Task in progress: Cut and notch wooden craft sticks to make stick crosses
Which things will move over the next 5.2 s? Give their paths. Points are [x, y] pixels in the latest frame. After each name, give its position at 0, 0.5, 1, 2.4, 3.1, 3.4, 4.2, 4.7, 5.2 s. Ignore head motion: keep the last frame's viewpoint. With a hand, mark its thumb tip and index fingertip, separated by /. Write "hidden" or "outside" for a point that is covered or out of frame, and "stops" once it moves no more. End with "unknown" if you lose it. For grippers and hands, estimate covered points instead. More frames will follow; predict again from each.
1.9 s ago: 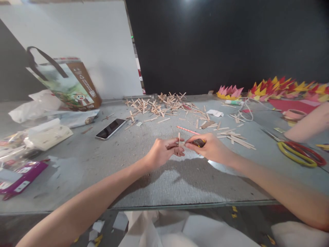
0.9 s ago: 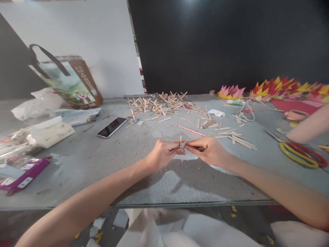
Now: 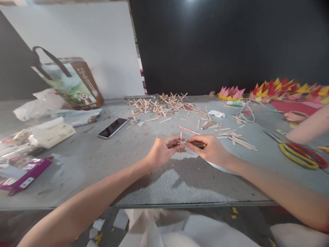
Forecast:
yellow and black utility knife: [200, 145] [201, 147] [199, 151] [199, 150] [199, 147] [200, 148] [199, 152] [200, 135] [198, 143]
wooden craft stick cross: [181, 141] [180, 145] [181, 147] [181, 147] [180, 143] [181, 146] [183, 149] [180, 143] [172, 133]
left hand: [185, 147]/[186, 141] [187, 150]/[186, 154] [187, 152]/[185, 157] [186, 153]/[187, 156] [185, 149]/[186, 147] [185, 151]/[185, 155] [188, 153]/[189, 156] [184, 142]/[180, 135] [175, 135]/[173, 130]
right hand: [187, 145]/[187, 149] [186, 147]/[191, 157] [187, 151]/[196, 159] [187, 151]/[194, 159] [191, 148]/[189, 152] [192, 150]/[194, 157] [192, 153]/[198, 160] [190, 137]/[190, 141] [193, 145]/[198, 148]

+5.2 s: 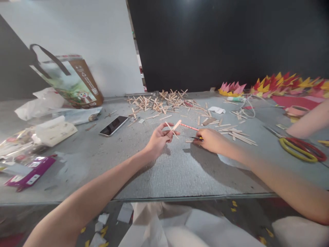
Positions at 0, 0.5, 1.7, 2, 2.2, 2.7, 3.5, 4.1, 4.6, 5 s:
yellow and black utility knife: [199, 139] [202, 139] [203, 144] [202, 146] [201, 147] [203, 141] [203, 142] [203, 141] [204, 138] [203, 141]
wooden craft stick cross: [172, 130] [171, 128] [179, 135] [180, 136] [180, 136] [180, 135] [182, 136] [184, 135] [184, 136] [184, 139]
single wooden craft stick: [190, 141] [190, 141] [188, 130] [187, 132] [188, 131] [187, 129] [186, 131] [185, 131] [187, 133] [186, 138]
left hand: [176, 131]/[173, 127] [175, 132]/[168, 129] [183, 139]/[170, 140] [183, 139]/[170, 143] [183, 139]/[169, 143] [182, 139]/[172, 144] [182, 139]/[174, 146] [187, 145]/[183, 133] [190, 151]/[187, 137] [190, 158]/[185, 139]
right hand: [194, 141]/[199, 144] [199, 143]/[202, 143] [189, 136]/[194, 143] [189, 137]/[195, 146] [189, 138]/[195, 147] [190, 133]/[186, 124] [191, 137]/[183, 129] [188, 138]/[184, 130] [190, 135]/[185, 132] [190, 140]/[189, 139]

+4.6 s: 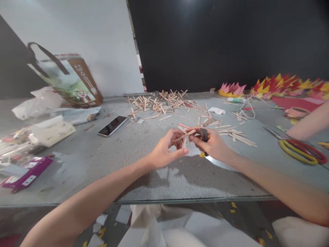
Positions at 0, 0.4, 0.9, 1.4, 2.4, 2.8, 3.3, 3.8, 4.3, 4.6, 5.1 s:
yellow and black utility knife: [204, 139] [203, 143] [205, 145] [207, 145] [206, 146] [205, 146] [206, 148] [206, 149] [207, 147] [211, 146] [206, 148]
wooden craft stick cross: [184, 137] [184, 141] [183, 144] [183, 146] [182, 145] [183, 145] [183, 147] [182, 148] [183, 145] [187, 136] [185, 136]
single wooden craft stick: [187, 134] [186, 139] [185, 142] [185, 144] [186, 144] [186, 145] [186, 146] [186, 147] [187, 146] [184, 136] [182, 134]
left hand: [189, 152]/[186, 138] [189, 159]/[184, 140] [190, 165]/[184, 144] [189, 167]/[187, 145] [188, 165]/[185, 148] [189, 164]/[184, 147] [190, 168]/[184, 149] [188, 170]/[185, 153] [186, 164]/[187, 146] [185, 146]/[176, 132] [185, 138]/[184, 144]
right hand: [189, 137]/[185, 133] [189, 141]/[188, 140] [189, 145]/[189, 146] [191, 144]/[188, 147] [189, 146]/[190, 148] [189, 147]/[192, 150] [189, 149]/[193, 152] [189, 150]/[192, 154] [190, 148]/[195, 151] [194, 144]/[196, 146] [193, 145]/[190, 144]

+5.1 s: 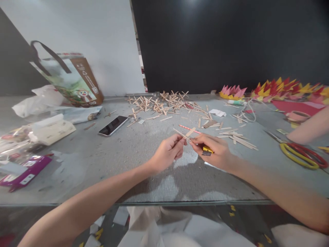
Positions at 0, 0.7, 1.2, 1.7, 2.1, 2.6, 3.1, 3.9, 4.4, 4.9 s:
yellow and black utility knife: [207, 150] [205, 150] [205, 149] [209, 146] [205, 143] [205, 144] [205, 146] [204, 155] [205, 156] [205, 153]
single wooden craft stick: [184, 136] [183, 136] [183, 136] [182, 135] [185, 139] [186, 141] [187, 143] [189, 145] [186, 142] [187, 141]
left hand: [186, 140]/[185, 146] [186, 138]/[185, 146] [187, 138]/[184, 146] [186, 138]/[184, 145] [186, 143]/[186, 145] [186, 144]/[190, 132] [187, 143]/[188, 136] [188, 148]/[189, 133] [188, 147]/[186, 131] [188, 147]/[187, 129]
right hand: [194, 147]/[191, 146] [193, 147]/[194, 150] [195, 147]/[198, 152] [193, 144]/[190, 140] [189, 142]/[188, 144] [189, 143]/[188, 144] [189, 143]/[184, 137] [192, 152]/[190, 135] [194, 149]/[190, 144] [197, 147]/[190, 143]

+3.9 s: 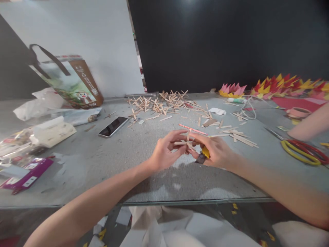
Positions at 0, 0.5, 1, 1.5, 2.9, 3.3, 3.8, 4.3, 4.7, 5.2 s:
yellow and black utility knife: [204, 154] [205, 155] [205, 152] [209, 149] [206, 151] [205, 151] [204, 152] [206, 154] [205, 151] [204, 151]
left hand: [188, 147]/[189, 133] [188, 146]/[186, 131] [188, 146]/[187, 128] [184, 139]/[185, 135] [179, 149]/[190, 133] [176, 147]/[187, 132] [176, 149]/[187, 133] [178, 147]/[187, 133] [193, 149]/[188, 130] [194, 150]/[186, 131]
right hand: [192, 151]/[189, 134] [194, 148]/[190, 144] [197, 146]/[190, 142] [196, 142]/[193, 140] [195, 147]/[191, 147] [194, 146]/[190, 146] [193, 148]/[189, 147] [195, 148]/[189, 147] [196, 146]/[189, 144] [195, 146]/[188, 143]

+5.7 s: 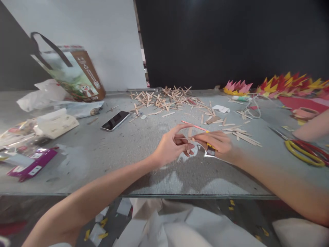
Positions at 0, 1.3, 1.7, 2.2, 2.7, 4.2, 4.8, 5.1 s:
yellow and black utility knife: [211, 148] [208, 147] [208, 147] [209, 147] [211, 142] [213, 154] stops
left hand: [197, 146]/[193, 128] [198, 145]/[190, 127] [197, 143]/[183, 137] [196, 143]/[181, 140] [195, 145]/[187, 128] [195, 142]/[195, 126] [195, 143]/[193, 127] [194, 142]/[192, 127]
right hand: [199, 143]/[193, 140] [197, 143]/[192, 141] [197, 141]/[193, 140] [196, 142]/[191, 141] [200, 136]/[194, 135] [200, 148]/[196, 139] stops

